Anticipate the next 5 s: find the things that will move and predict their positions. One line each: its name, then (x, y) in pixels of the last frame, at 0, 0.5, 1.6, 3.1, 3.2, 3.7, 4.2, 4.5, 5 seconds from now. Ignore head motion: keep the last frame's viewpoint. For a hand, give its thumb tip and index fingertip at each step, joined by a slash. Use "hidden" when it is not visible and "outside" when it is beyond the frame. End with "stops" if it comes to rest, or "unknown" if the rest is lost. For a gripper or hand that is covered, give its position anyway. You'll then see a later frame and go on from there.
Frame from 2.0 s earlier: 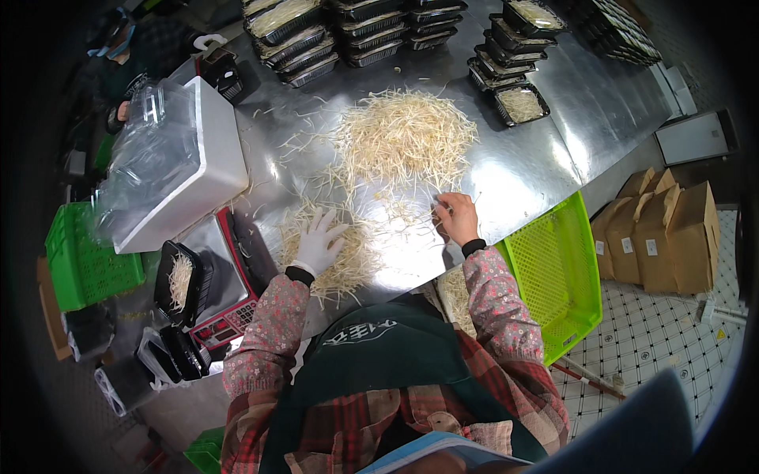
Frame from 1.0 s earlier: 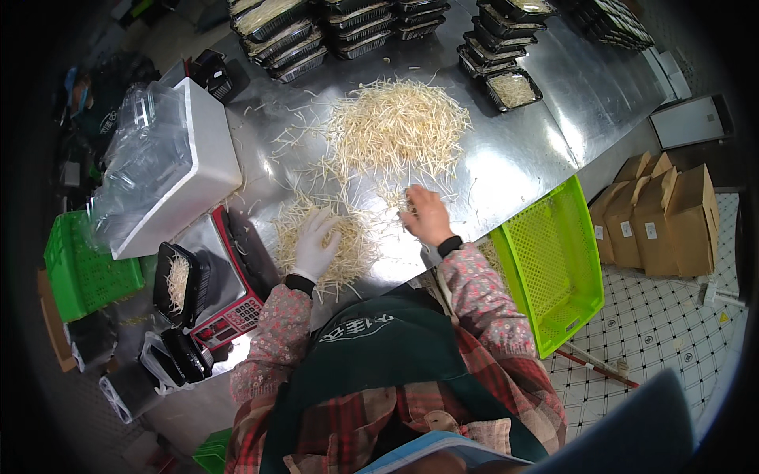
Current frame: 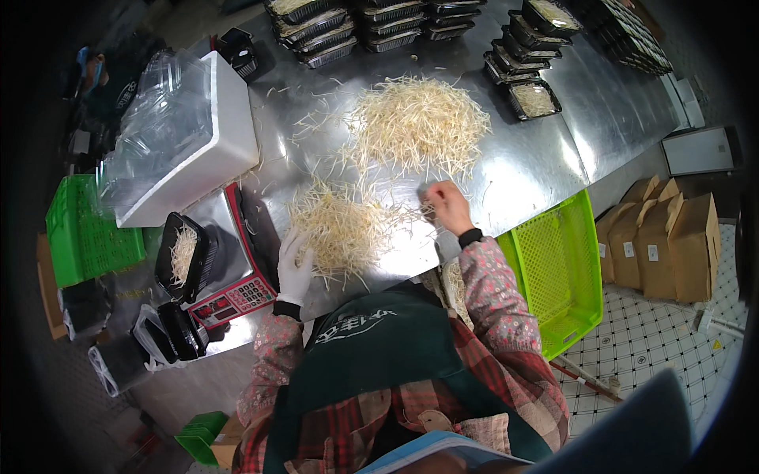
empty black plastic tray: (181, 329) (181, 329) (181, 329) (167, 334) (155, 347) (160, 338) stops
bunch of bean sprouts: (338, 230) (325, 223) (339, 220) (335, 208) (335, 208) (335, 208) (335, 200) (340, 194) (344, 191)
left hand: (311, 253)/(306, 234) (330, 230)/(325, 231) (304, 255)/(300, 245) (190, 336)/(185, 334) (176, 345)/(171, 345) (165, 335)/(149, 339) (332, 284)/(328, 240) (322, 229)/(318, 176) (305, 231)/(298, 211)
right hand: (435, 193)/(435, 193) (359, 224)/(368, 199) (398, 203)/(401, 186) (366, 181)/(363, 173) (373, 182)/(371, 175) (400, 190)/(402, 178) (360, 270)/(358, 226) (359, 226)/(348, 178) (397, 202)/(396, 174)

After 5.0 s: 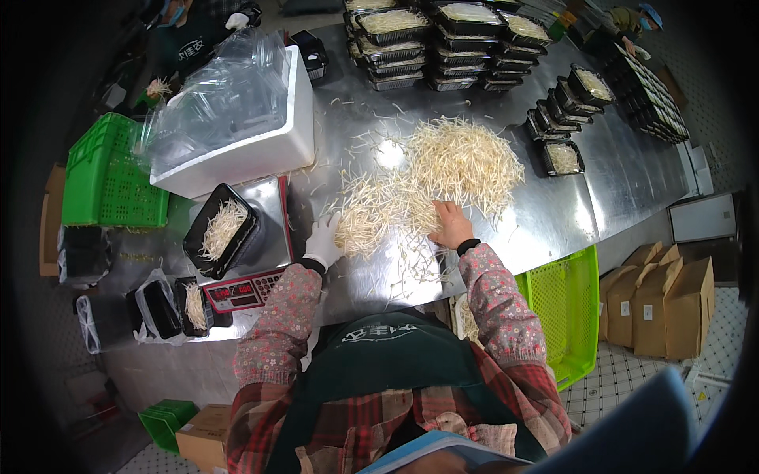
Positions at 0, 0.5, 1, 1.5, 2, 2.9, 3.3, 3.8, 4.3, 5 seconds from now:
black tray of bean sprouts: (222, 230) (222, 230) (222, 230) (222, 230) (222, 230) (226, 223) (181, 256) (184, 324) (180, 295) (176, 299)
bunch of bean sprouts: (384, 211) (387, 234) (389, 227) (391, 222) (369, 231) (389, 208) (393, 205) (372, 202) (395, 204) (383, 199)
left hand: (343, 239)/(340, 219) (371, 269)/(371, 237) (377, 251)/(383, 212) (356, 250)/(370, 236) (367, 260)/(352, 244) (204, 252)/(191, 249) (170, 296)/(160, 288) (193, 343)/(184, 346) (185, 303)/(183, 311) (223, 250)/(211, 228)
right hand: (433, 229)/(437, 204) (406, 239)/(410, 203) (401, 258)/(410, 211) (422, 221)/(429, 210) (379, 262)/(393, 212) (403, 204)/(401, 194) (402, 199)/(396, 194) (393, 192)/(385, 191) (426, 187)/(409, 187) (400, 194)/(379, 186)

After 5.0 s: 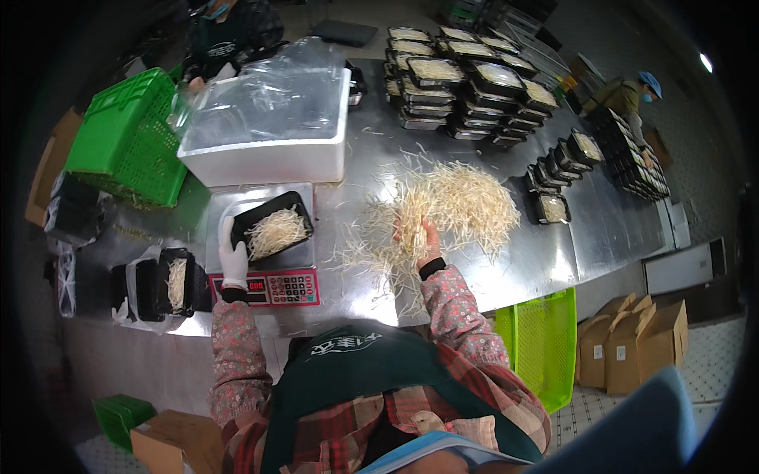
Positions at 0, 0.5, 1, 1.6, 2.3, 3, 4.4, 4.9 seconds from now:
bunch of bean sprouts: (408, 223) (268, 230) (271, 228) (276, 227) stops
bunch of bean sprouts: hidden hidden hidden hidden hidden hidden (401, 244) (414, 231)
left hand: (239, 241)/(232, 216) (222, 228)/(230, 213) (238, 229)/(220, 216) (288, 237)/(275, 209) (241, 218)/(240, 203) (236, 209)/(232, 204) (371, 318)/(378, 271) (394, 254)/(400, 242)
right hand: (426, 219)/(406, 211) (282, 235)/(264, 209) (293, 214)/(288, 190) (283, 217)/(283, 206) (315, 194)/(311, 189) (348, 212)/(345, 208) (410, 314)/(434, 285) (426, 255)/(433, 241)

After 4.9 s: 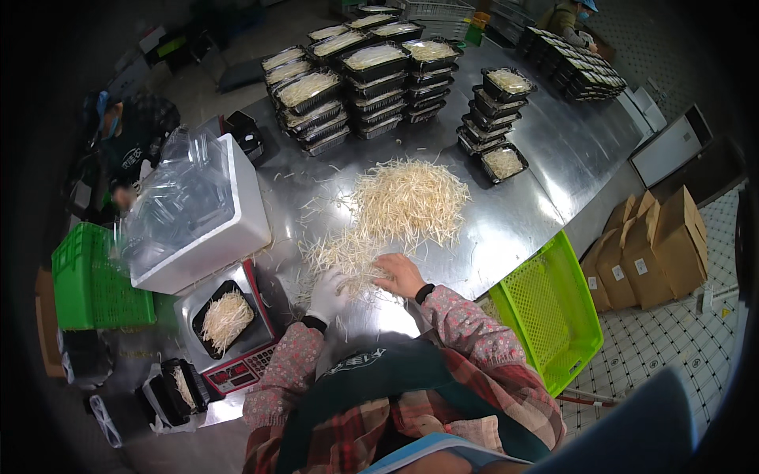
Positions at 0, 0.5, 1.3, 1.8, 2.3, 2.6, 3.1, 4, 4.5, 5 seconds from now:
bunch of bean sprouts: (353, 261) (353, 260) (344, 260) (352, 281) (367, 277) (358, 284) (354, 291) (357, 285) (356, 301) (357, 293)
left hand: (347, 290)/(347, 276) (364, 275)/(352, 241) (334, 271)/(331, 259) (321, 305)/(317, 291) (345, 294)/(350, 274) (322, 305)/(319, 292) (342, 320)/(339, 299) (324, 314)/(319, 300) (348, 330)/(343, 308) (349, 318)/(343, 289)
right hand: (378, 277)/(378, 260) (362, 235)/(369, 207) (355, 263)/(351, 238) (394, 268)/(391, 253) (393, 283)/(394, 263) (405, 282)/(405, 261) (382, 277)/(379, 260) (401, 287)/(401, 265) (377, 296)/(375, 277) (377, 308)/(374, 285)

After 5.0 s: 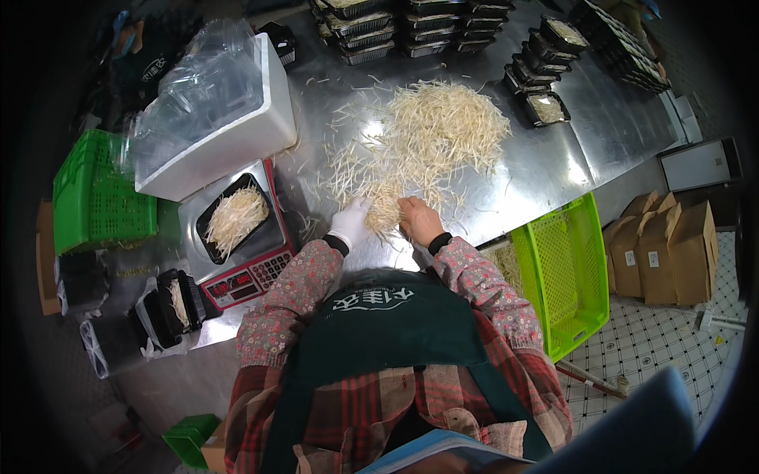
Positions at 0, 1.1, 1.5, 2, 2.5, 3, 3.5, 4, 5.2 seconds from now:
bunch of bean sprouts: (383, 207) (366, 210) (391, 194) (377, 198) (271, 175) (244, 214) (237, 218) (235, 215) (235, 206)
left hand: (371, 233)/(369, 201) (350, 244)/(345, 226) (348, 253)/(344, 237) (345, 264)/(342, 247) (198, 272)/(194, 258) (233, 225)/(222, 210) (193, 243)/(169, 234) (254, 217)/(237, 198) (266, 209)/(233, 170)
right hand: (402, 226)/(402, 201) (383, 230)/(387, 194) (410, 187)/(407, 185) (395, 199)/(394, 196) (284, 185)/(271, 170) (251, 249)/(230, 213) (279, 153)/(273, 135) (237, 214)/(234, 189) (344, 181)/(347, 156)

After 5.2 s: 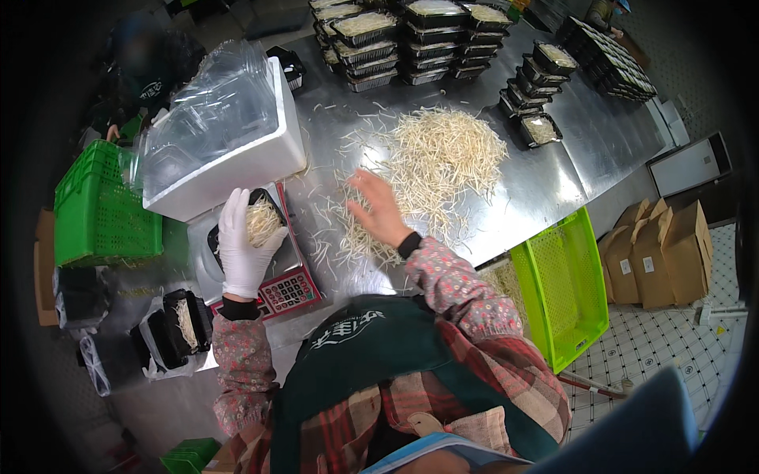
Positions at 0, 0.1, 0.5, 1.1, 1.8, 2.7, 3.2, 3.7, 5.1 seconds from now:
bunch of bean sprouts: (370, 231) (370, 231) (400, 205) (388, 192) (394, 202) (396, 207) (390, 216) (397, 210) (294, 200)
left hand: (281, 232)/(251, 193) (318, 250)/(294, 205) (384, 263)/(386, 225) (354, 218)/(351, 191) (372, 257)/(362, 221) (353, 240)/(354, 230) (371, 259)/(362, 216) (361, 245)/(364, 235) (334, 283)/(331, 269)
right hand: (356, 205)/(359, 181) (420, 205)/(435, 185) (405, 261)/(409, 230) (420, 199)/(417, 168) (425, 220)/(426, 184) (443, 206)/(443, 199) (405, 240)/(408, 199) (427, 204)/(429, 200) (321, 194)/(324, 191)

